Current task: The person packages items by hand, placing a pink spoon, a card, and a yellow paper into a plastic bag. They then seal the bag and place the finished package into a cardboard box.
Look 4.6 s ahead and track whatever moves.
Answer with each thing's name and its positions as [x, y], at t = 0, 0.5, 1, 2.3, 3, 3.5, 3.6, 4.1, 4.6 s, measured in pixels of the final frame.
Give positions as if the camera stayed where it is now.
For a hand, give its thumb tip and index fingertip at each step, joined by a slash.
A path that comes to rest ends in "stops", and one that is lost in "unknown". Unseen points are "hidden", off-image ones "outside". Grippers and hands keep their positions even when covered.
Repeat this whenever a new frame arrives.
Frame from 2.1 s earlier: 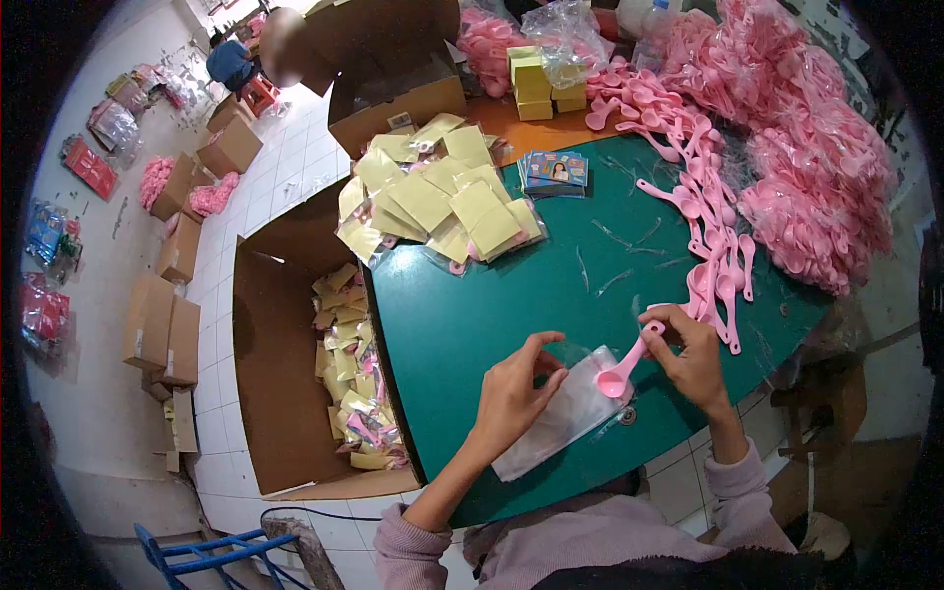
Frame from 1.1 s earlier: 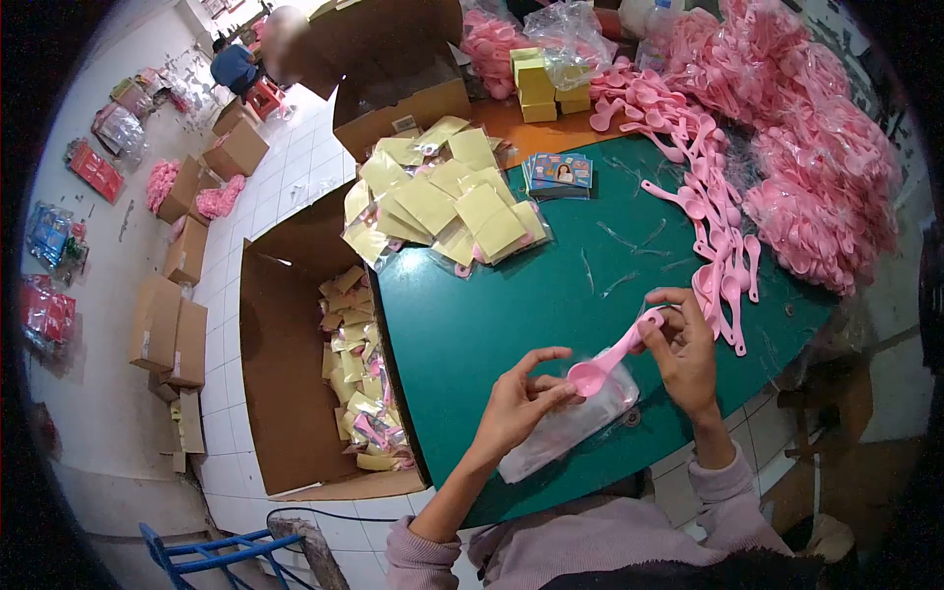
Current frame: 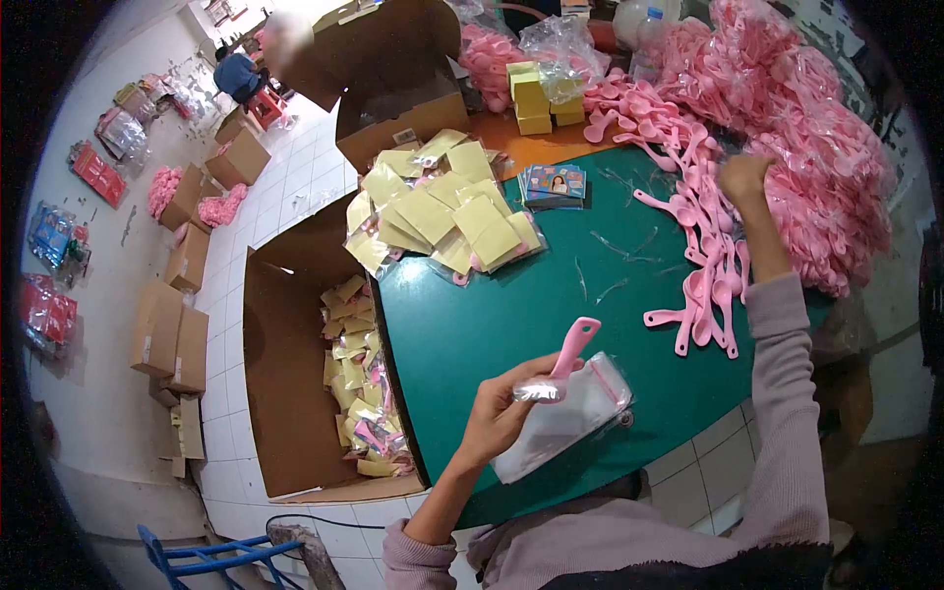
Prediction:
pink plastic spoon: [568, 357] [537, 376] [522, 384] [553, 375] hidden hidden hidden hidden hidden
clear plastic bag: [558, 376] [537, 378] [534, 365] [561, 361] [530, 330] [531, 331] [530, 333] [525, 345] [533, 343]
picture card with yellow back: [556, 183] [552, 181] [569, 255] [557, 355] [522, 317] [524, 320] [524, 321] [520, 333] [528, 334]
left hand: [549, 381]/[567, 365] [516, 385]/[540, 332] [523, 322]/[544, 326] [525, 395]/[523, 347] [513, 386]/[507, 353] [519, 393]/[510, 360] [522, 391]/[511, 357] [522, 392]/[527, 375] [522, 407]/[521, 381]
right hand: [697, 165]/[699, 160] [570, 180]/[586, 172] [605, 229]/[602, 217] [596, 359]/[598, 348] [550, 404]/[541, 379] [545, 412]/[546, 395] [542, 415]/[543, 397] [651, 236]/[654, 220] [571, 381]/[574, 370]

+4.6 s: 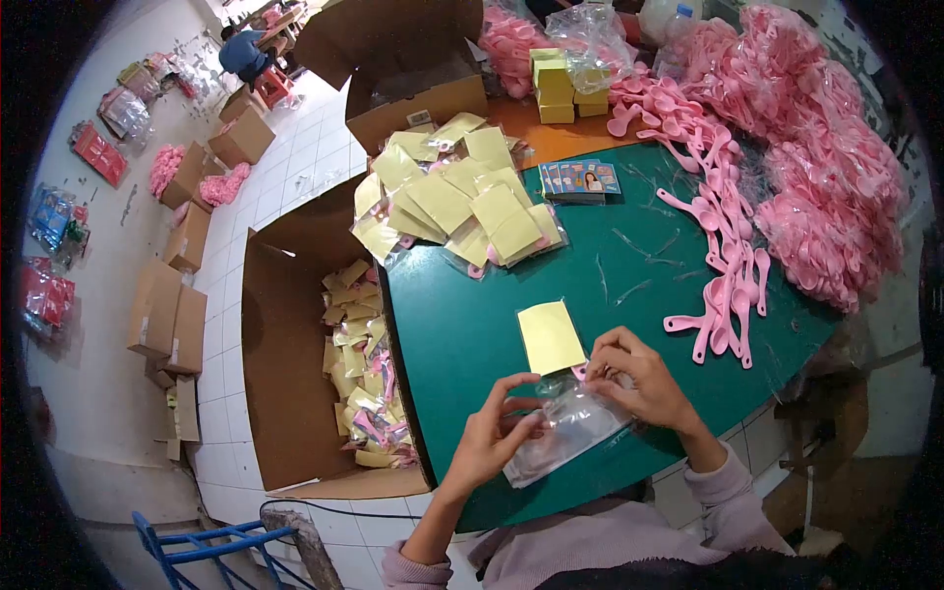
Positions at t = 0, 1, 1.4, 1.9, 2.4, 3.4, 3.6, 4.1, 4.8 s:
clear plastic bag: [553, 345] [544, 350] [441, 254] stops
picture card with yellow back: [550, 336] [541, 343] [440, 247] stops
pink plastic spoon: [689, 206] [689, 206] [680, 206] [671, 319] [633, 346] [547, 407] [548, 410] [558, 412] [573, 409]
clear plastic bag: hidden hidden hidden [575, 411] [563, 386] [557, 376] [561, 380] [570, 392] [582, 392]
picture card with yellow back: [584, 178] [584, 178] [584, 178] [584, 178] [584, 178] [585, 172] [606, 241] [620, 356] [587, 385]
left hand: [540, 413]/[539, 384] [533, 382]/[525, 349] [568, 382]/[555, 358] [576, 389]/[572, 380] [569, 387]/[564, 369] [546, 348]/[565, 348] [553, 353]/[571, 352] [569, 363]/[578, 360] [551, 421]/[544, 359]
right hand: [591, 387]/[595, 375] [595, 359]/[585, 334] [684, 199]/[681, 193] [696, 284]/[682, 275] [669, 321]/[671, 300] [610, 162]/[620, 157] [636, 223]/[635, 216] [654, 332]/[653, 314] [621, 386]/[642, 369]

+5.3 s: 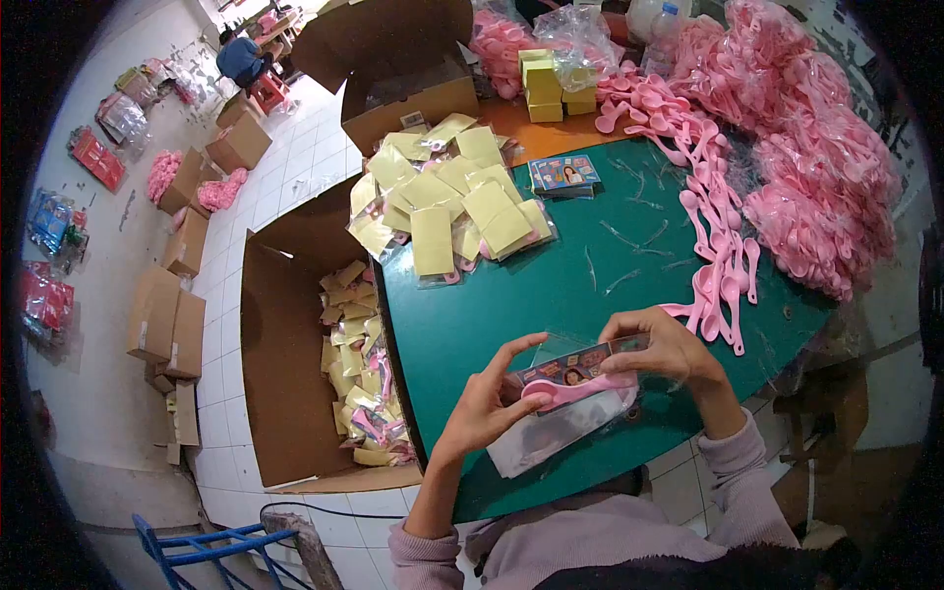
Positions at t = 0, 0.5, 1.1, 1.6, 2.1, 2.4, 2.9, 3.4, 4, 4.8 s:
clear plastic bag: [575, 375] [539, 341] [541, 354] [538, 355] [538, 345] [538, 363] [538, 369] [505, 279] [451, 206] [451, 206]
picture card with yellow back: [575, 367] [534, 328] [538, 343] [536, 343] [537, 332] [536, 353] [536, 360] [503, 271] [451, 199] [451, 199]
pink plastic spoon: hidden [682, 309] [682, 309] [682, 309] [682, 309] [682, 309] [682, 309] [682, 309] [667, 288] [586, 364]
left hand: [552, 403]/[538, 339] [527, 405]/[510, 367] [538, 416]/[492, 363] [524, 398]/[506, 362] [520, 398]/[531, 391] [526, 423]/[524, 406] [530, 406]/[517, 404] [496, 335]/[483, 301] [548, 381]/[552, 354] [568, 405]/[560, 356]
right hand: [604, 365]/[611, 358] [570, 425]/[560, 398] [562, 439]/[562, 417] [627, 363]/[622, 349] [577, 409]/[569, 365] [572, 411]/[573, 395] [571, 394]/[579, 390] [612, 357]/[606, 332] [698, 280]/[700, 267] [612, 335]/[620, 307]

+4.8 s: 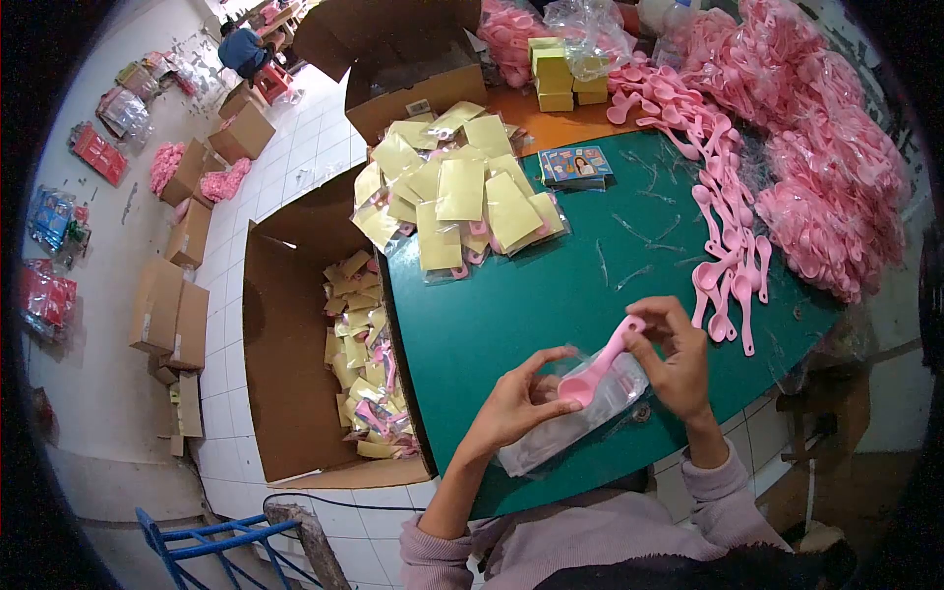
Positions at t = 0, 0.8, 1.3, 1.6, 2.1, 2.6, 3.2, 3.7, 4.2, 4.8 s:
pink plastic spoon: [599, 364] [538, 410] [516, 388] [528, 384] [562, 370] [569, 343] hidden hidden hidden hidden
clear plastic bag: [568, 391] [544, 380] [533, 355] [544, 361] [566, 354] [570, 328] [539, 301] [538, 307] [534, 321] [544, 318]
picture card with yellow back: [575, 164] [572, 164] [592, 248] [584, 327] [568, 342] [568, 322] [535, 288] [534, 292] [532, 307] [541, 306]
left hand: [578, 405]/[570, 354] [526, 348]/[556, 348] [519, 318]/[546, 323] [543, 320]/[555, 333] [541, 359]/[529, 318] [525, 350]/[517, 310] [532, 386]/[513, 347] [530, 380]/[516, 343] [528, 373]/[531, 353] [549, 386]/[543, 356]
right hand: [626, 335]/[634, 306] [590, 155]/[604, 158] [620, 224]/[617, 206] [606, 299]/[610, 284] [592, 335]/[607, 319] [593, 310]/[596, 303] [562, 387]/[557, 366] [557, 387]/[558, 375] [668, 237]/[664, 222] [585, 355]/[585, 342]

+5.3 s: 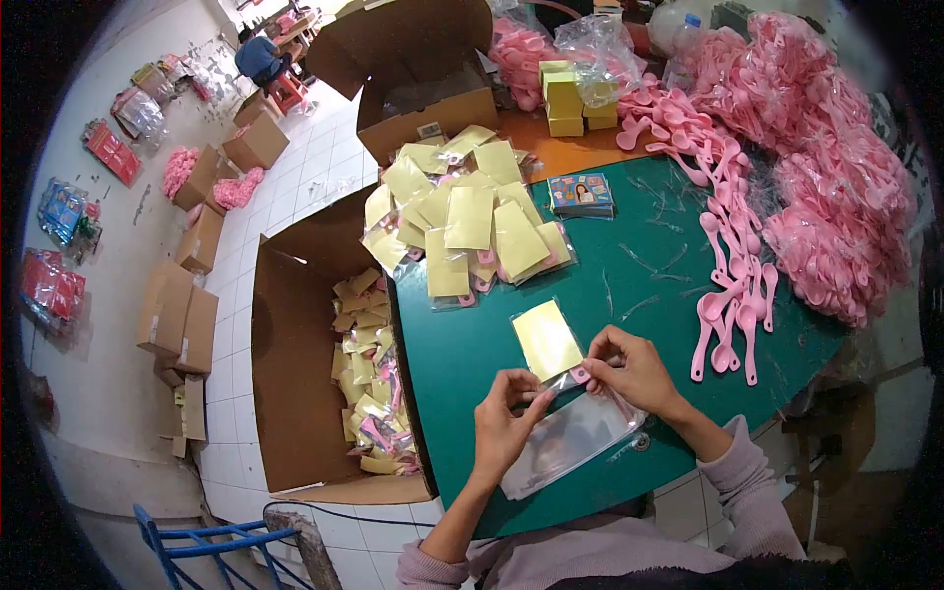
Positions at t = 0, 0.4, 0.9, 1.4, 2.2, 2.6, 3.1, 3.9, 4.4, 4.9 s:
clear plastic bag: [550, 348] [547, 349] [429, 236] [415, 277] stops
picture card with yellow back: [547, 339] [545, 340] [424, 227] [407, 276] stops
pink plastic spoon: hidden hidden [736, 308] [743, 277] [663, 345] [617, 394] [618, 386] [612, 385] [580, 409] [537, 407]
clear plastic bag: hidden hidden hidden [572, 425] [566, 413] [571, 415] [569, 414] [565, 413] [574, 413] [541, 384]
left hand: [548, 393]/[535, 386] [544, 390]/[532, 376] [475, 327]/[459, 293] [581, 404]/[580, 390] [567, 398]/[560, 375] [573, 400]/[571, 371] [567, 401]/[566, 372] [566, 402]/[562, 369] [568, 385]/[567, 357] [525, 349]/[552, 349]
right hand: [585, 365]/[590, 360] [586, 363]/[583, 351] [718, 326]/[720, 314] [724, 286]/[730, 266] [680, 341]/[675, 330] [629, 394]/[622, 383] [635, 383]/[630, 372] [626, 386]/[620, 377] [601, 381]/[597, 343] [583, 278]/[570, 294]

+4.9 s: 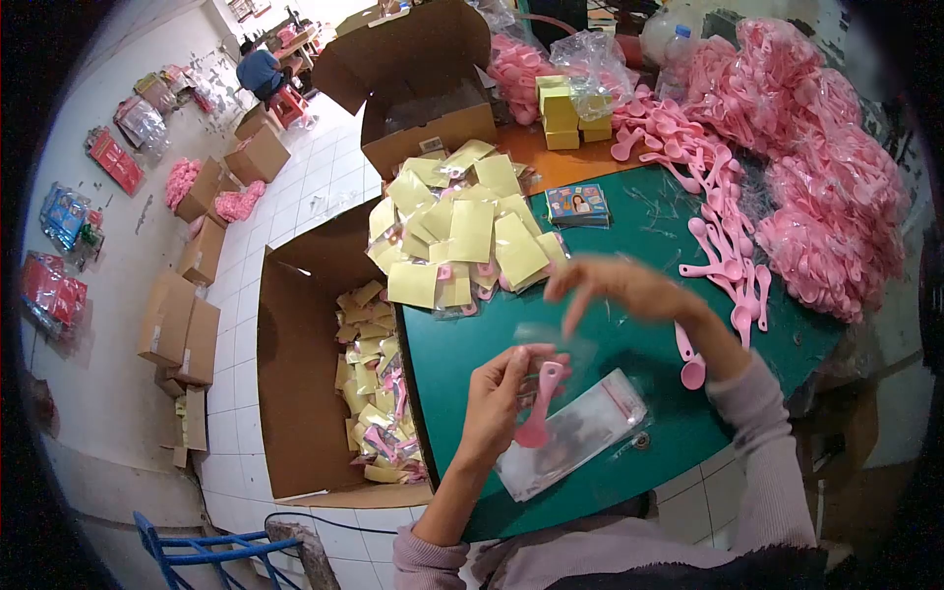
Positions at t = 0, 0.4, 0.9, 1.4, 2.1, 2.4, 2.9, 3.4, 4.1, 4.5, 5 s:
pink plastic spoon: [540, 406] [537, 408] [534, 398] [529, 410] [554, 401] [559, 397] [567, 383] [547, 337] hidden hidden hidden
clear plastic bag: [543, 383] [545, 380] [543, 378] [545, 394] [553, 391] [560, 388] [566, 372] [562, 344] [543, 350] [539, 356] [541, 358]
picture card with yellow back: [577, 202] [581, 198] [593, 325] [588, 372] [556, 384] [562, 381] [559, 363] [549, 336] [534, 333] [531, 341] [533, 343]
left hand: [527, 350]/[552, 351] [533, 356]/[553, 355] [541, 341]/[553, 347] [555, 368]/[558, 370] [566, 371]/[562, 336] [573, 369]/[555, 322] [547, 392]/[537, 344] [531, 382]/[513, 352] [543, 422]/[520, 382] [530, 420]/[517, 385] [510, 415]/[522, 401]
right hand: [580, 281]/[568, 297] [600, 192]/[611, 183] [614, 297]/[613, 287] [600, 362]/[603, 347] [573, 375]/[577, 365] [577, 374]/[568, 361] [598, 346]/[593, 340] [589, 353]/[582, 340] [560, 358]/[561, 323] [549, 431]/[549, 412] [546, 439]/[546, 424]

